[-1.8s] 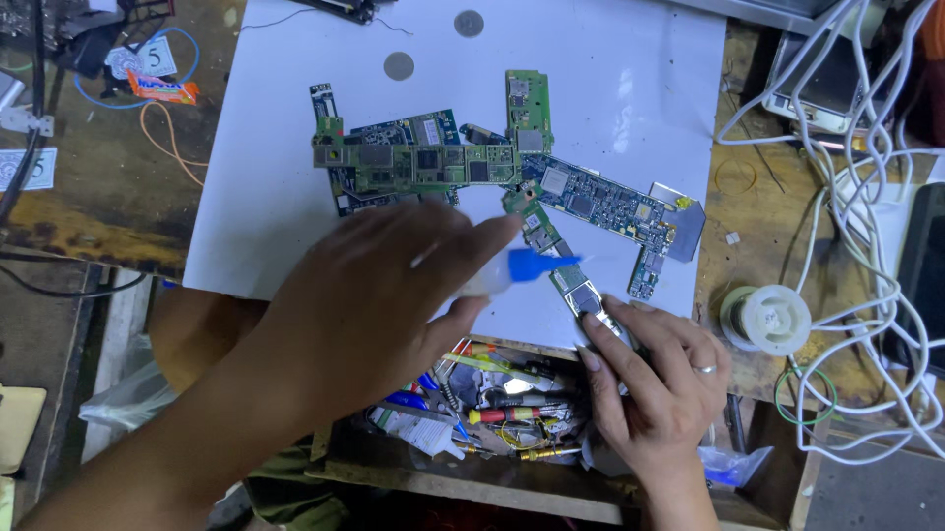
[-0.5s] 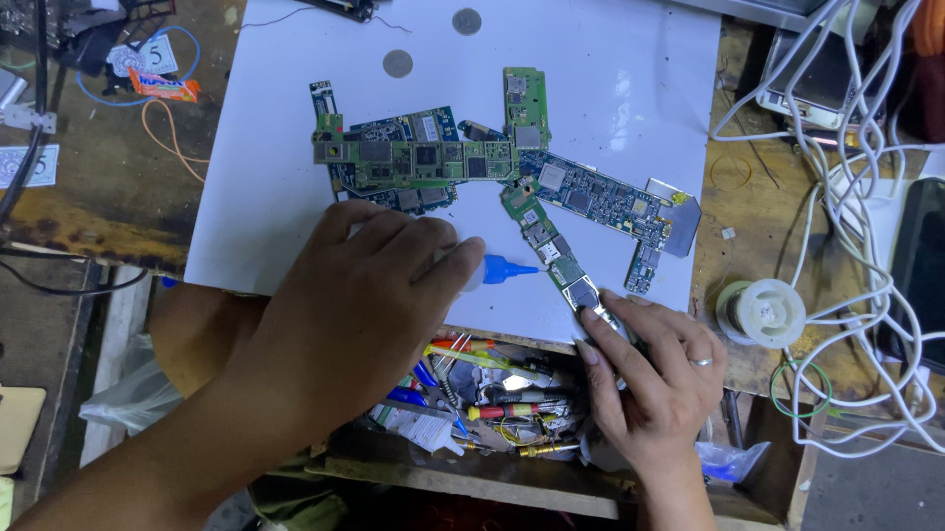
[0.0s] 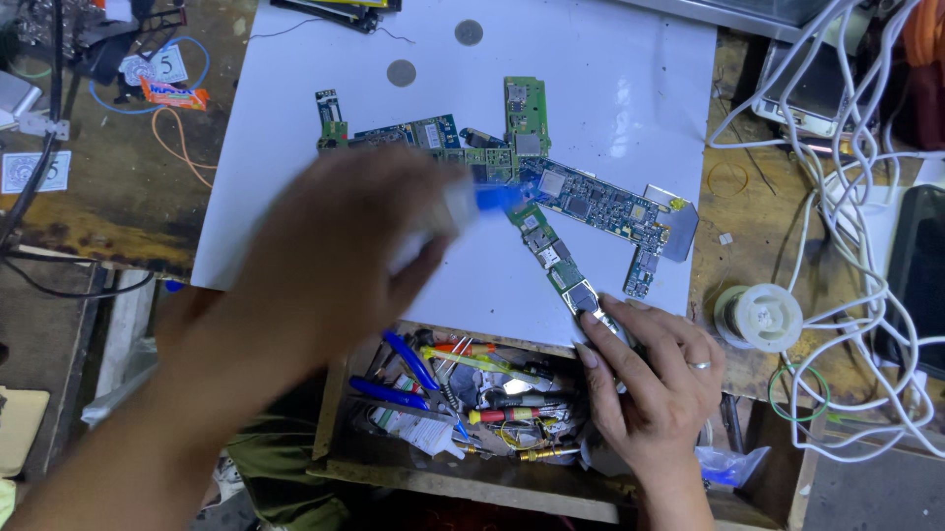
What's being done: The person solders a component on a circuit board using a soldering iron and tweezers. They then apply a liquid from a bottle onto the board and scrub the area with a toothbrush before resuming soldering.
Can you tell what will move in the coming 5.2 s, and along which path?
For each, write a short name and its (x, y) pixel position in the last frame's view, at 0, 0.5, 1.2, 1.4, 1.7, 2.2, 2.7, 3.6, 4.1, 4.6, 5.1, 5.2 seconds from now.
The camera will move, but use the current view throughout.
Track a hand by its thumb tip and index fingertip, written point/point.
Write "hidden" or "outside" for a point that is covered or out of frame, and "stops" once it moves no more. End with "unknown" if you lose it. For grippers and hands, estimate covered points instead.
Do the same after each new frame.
small plastic bottle with blue nozzle: (450, 205) (443, 140) (433, 43) stops
yellow-green toothbrush: (484, 364) (484, 364) (512, 405) (494, 370) (501, 296) (506, 301) (507, 296) (421, 314) (492, 414) (463, 366) stops
soldering iron with teal and black handle: hidden hidden hidden hidden hidden hidden hidden hidden hidden outside (121, 218) (146, 244)

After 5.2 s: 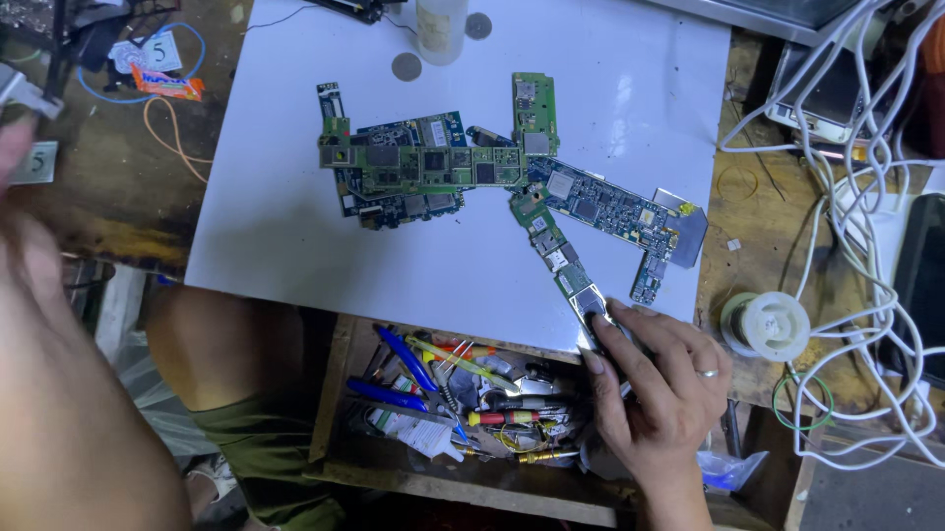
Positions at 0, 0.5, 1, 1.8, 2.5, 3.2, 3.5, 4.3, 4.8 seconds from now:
soldering iron with teal and black handle: (138, 244) (255, 361) (381, 357) (407, 372) (404, 410) (413, 427) (413, 427) (409, 435) (403, 433)
left hand: outside/(14, 187) (225, 366)/(285, 327) (363, 367)/(366, 343) (407, 392)/(385, 348) (383, 419)/(378, 378) (376, 438)/(394, 406) (377, 438)/(395, 407) (372, 445)/(391, 419) (368, 442)/(383, 412)
right hand: (595, 353)/(601, 325) (596, 356)/(601, 328) (600, 366)/(605, 333) (601, 378)/(608, 346) (599, 400)/(607, 367) (604, 408)/(611, 379) stops

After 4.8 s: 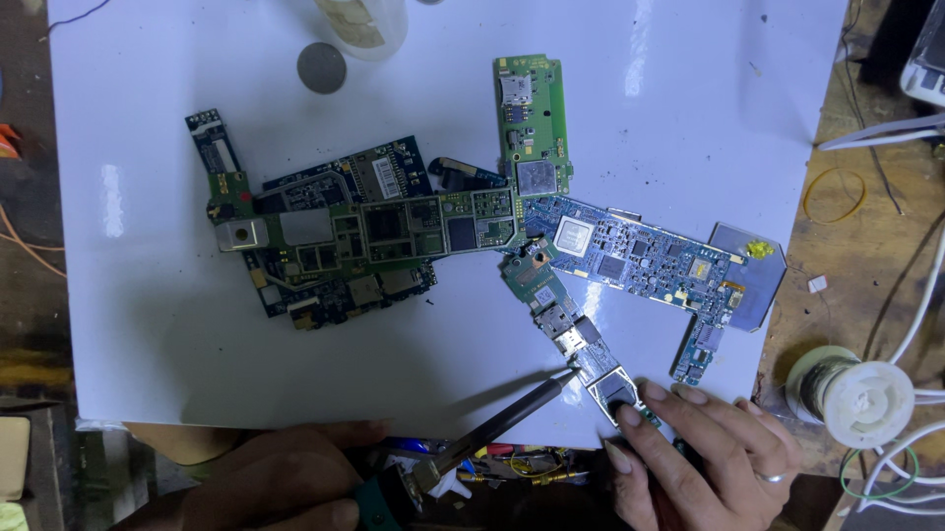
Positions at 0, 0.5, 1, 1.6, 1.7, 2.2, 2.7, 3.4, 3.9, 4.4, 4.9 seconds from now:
left hand: (337, 522)/(347, 506) (331, 514)/(338, 501) (330, 513)/(338, 497) (341, 517)/(347, 501) (340, 519)/(345, 505) (345, 517)/(354, 505) (349, 518)/(355, 508) (356, 516)/(363, 517) (348, 514)/(359, 509) (351, 511)/(368, 496) (343, 512)/(352, 498)

